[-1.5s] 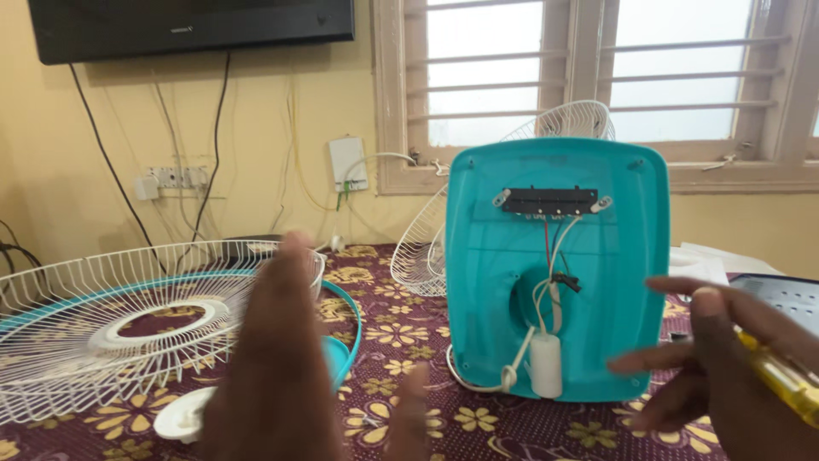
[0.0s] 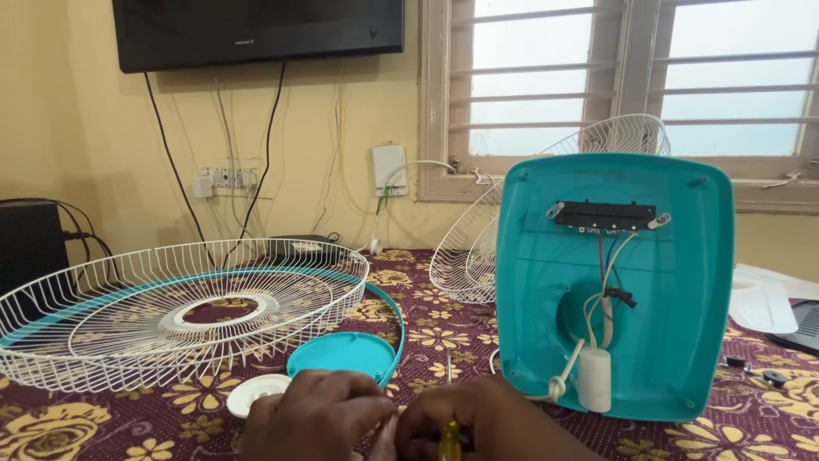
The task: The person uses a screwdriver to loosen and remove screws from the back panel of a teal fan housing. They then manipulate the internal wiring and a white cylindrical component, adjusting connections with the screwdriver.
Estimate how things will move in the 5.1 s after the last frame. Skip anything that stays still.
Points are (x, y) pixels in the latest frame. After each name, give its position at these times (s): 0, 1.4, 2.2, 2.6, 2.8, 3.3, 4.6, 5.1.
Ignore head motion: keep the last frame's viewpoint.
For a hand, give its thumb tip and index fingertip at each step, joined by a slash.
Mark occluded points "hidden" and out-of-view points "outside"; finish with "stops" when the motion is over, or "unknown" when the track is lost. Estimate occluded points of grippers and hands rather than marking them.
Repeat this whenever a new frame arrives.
yellow-handled screwdriver: (449, 438) (468, 417) (464, 424) (526, 349) (569, 341) (593, 345) (796, 422) (792, 438)
left hand: (389, 435)/(384, 415) (381, 417)/(374, 402) (386, 433)/(377, 412) (367, 402)/(366, 385) (357, 406)/(352, 400) (362, 405)/(359, 393) (563, 186)/(554, 183) (553, 231)/(550, 220)
right hand: outside/(413, 456) (421, 419)/(437, 411) (413, 437)/(433, 429) (480, 310)/(481, 352) (524, 283)/(499, 315) (565, 293)/(528, 353) (771, 327)/(693, 407) (786, 347)/(699, 421)

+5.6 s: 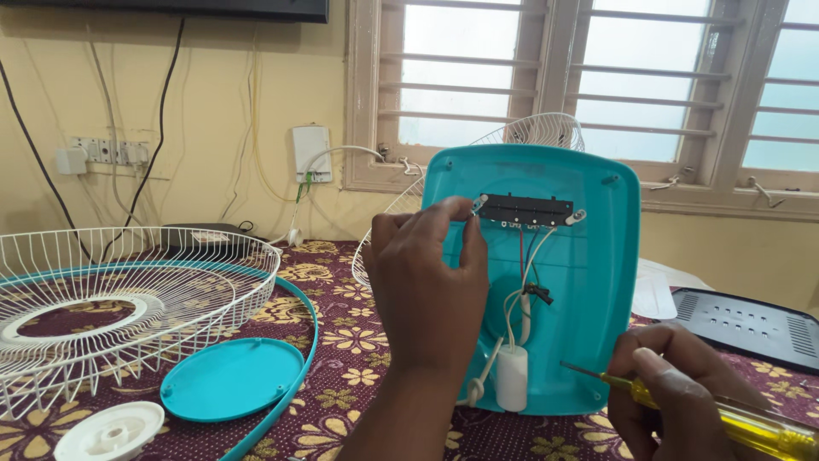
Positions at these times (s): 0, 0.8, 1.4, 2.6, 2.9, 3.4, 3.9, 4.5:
yellow-handled screwdriver: (691, 408) (700, 414) (693, 408) (701, 406) (713, 387) (625, 197) (567, 205) (552, 213)
small metal screw: (473, 210) (489, 203) (485, 194) (484, 200) stops
left hand: (475, 226)/(468, 212) (488, 211)/(481, 204) (484, 204)/(477, 200) (490, 206)/(473, 210) (489, 211)/(475, 210) (489, 211)/(478, 208) (489, 216)/(478, 204) (491, 218)/(480, 207)
right hand: (656, 358)/(632, 367) (664, 348)/(635, 379) (665, 345)/(631, 375) (672, 349)/(646, 359) (640, 345)/(655, 336) (631, 193)/(581, 184) (552, 208)/(571, 209) (535, 229)/(554, 218)

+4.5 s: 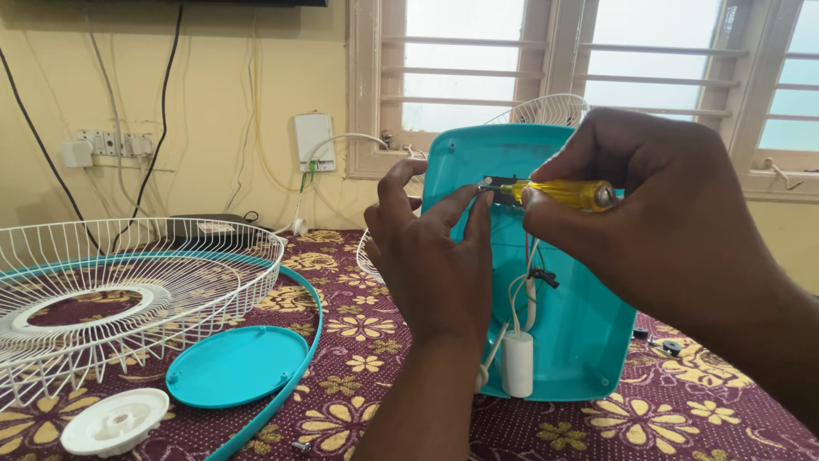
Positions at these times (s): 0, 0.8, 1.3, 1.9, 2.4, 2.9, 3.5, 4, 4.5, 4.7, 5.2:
yellow-handled screwdriver: (553, 193) (555, 177) (547, 170) (537, 153) (523, 164) (526, 160) (511, 164) (509, 167) (506, 168) (505, 158) (516, 158)
right hand: (535, 210)/(555, 199) (524, 187)/(549, 170) (545, 184)/(560, 141) (557, 168)/(547, 132) (535, 161)/(546, 158) (522, 174)/(528, 134) (522, 173)/(514, 138) (514, 185)/(530, 156) (516, 186)/(513, 141) (515, 173)/(523, 138) (516, 169)/(530, 119)

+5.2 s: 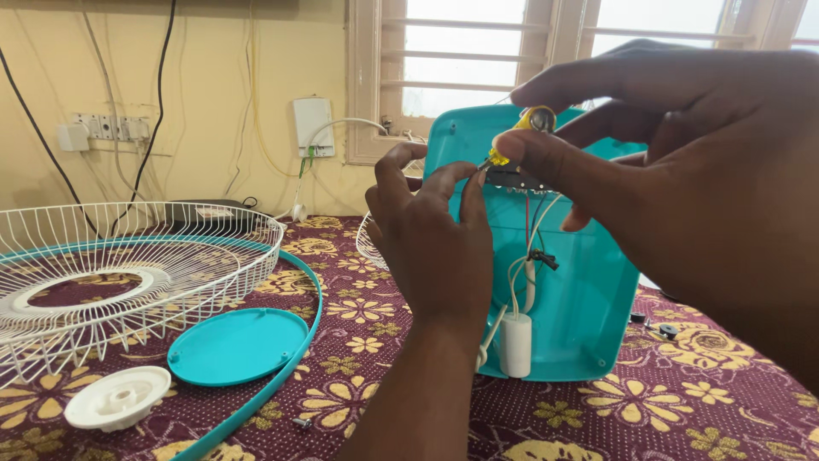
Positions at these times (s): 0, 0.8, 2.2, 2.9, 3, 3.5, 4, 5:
yellow-handled screwdriver: (518, 134) (522, 139) (513, 141) (512, 143) (512, 142) (526, 146) (543, 132) (539, 136)
right hand: (519, 144)/(534, 96) (526, 149)/(530, 115) (531, 149)/(509, 117) (522, 151)/(515, 120) (520, 147)/(518, 111) (531, 162)/(554, 121) (569, 109)/(608, 80) (559, 127)/(581, 101)

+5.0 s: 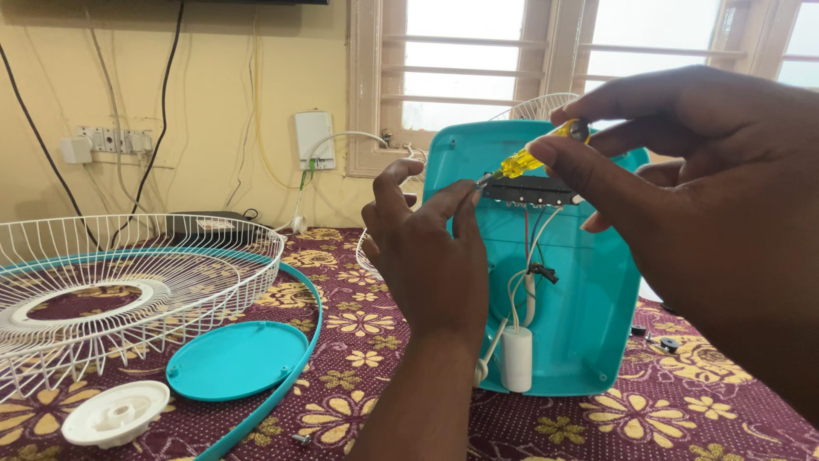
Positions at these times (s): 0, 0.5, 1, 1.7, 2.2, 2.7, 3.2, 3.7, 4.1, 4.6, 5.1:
yellow-handled screwdriver: (535, 154) (534, 161) (538, 167) (514, 176) (516, 186) (518, 172) (511, 170) stops
right hand: (554, 146)/(576, 119) (533, 165)/(553, 145) (533, 190)/(542, 152) (524, 193)/(530, 177) (532, 221)/(542, 174) (542, 186)/(519, 145) (538, 177)/(515, 143) (542, 192)/(530, 154) (525, 183)/(521, 139) (534, 181)/(526, 139) (537, 177)/(514, 135)

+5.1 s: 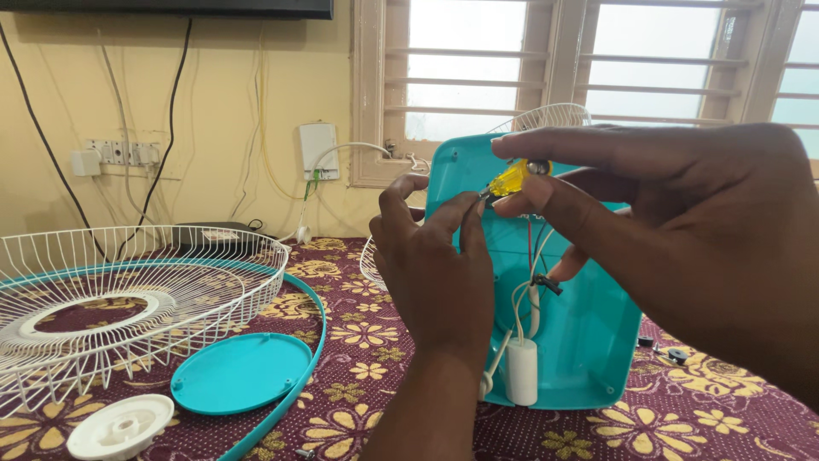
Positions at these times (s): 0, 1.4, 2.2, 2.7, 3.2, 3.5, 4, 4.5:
yellow-handled screwdriver: (514, 177) (527, 192) (527, 194) (514, 198) (521, 205) (519, 206) stops
left hand: (477, 211)/(473, 198) (482, 212)/(467, 195) (493, 205)/(492, 189) (495, 205)/(486, 183) (504, 211)/(489, 192) (496, 214)/(493, 191) (491, 212)/(486, 194) (502, 219)/(484, 179)
right hand: (540, 189)/(516, 148) (533, 204)/(572, 203) (520, 226)/(520, 170) (527, 211)/(525, 202) (528, 233)/(563, 215) (518, 240)/(517, 169) (522, 235)/(508, 197) (519, 232)/(525, 219)

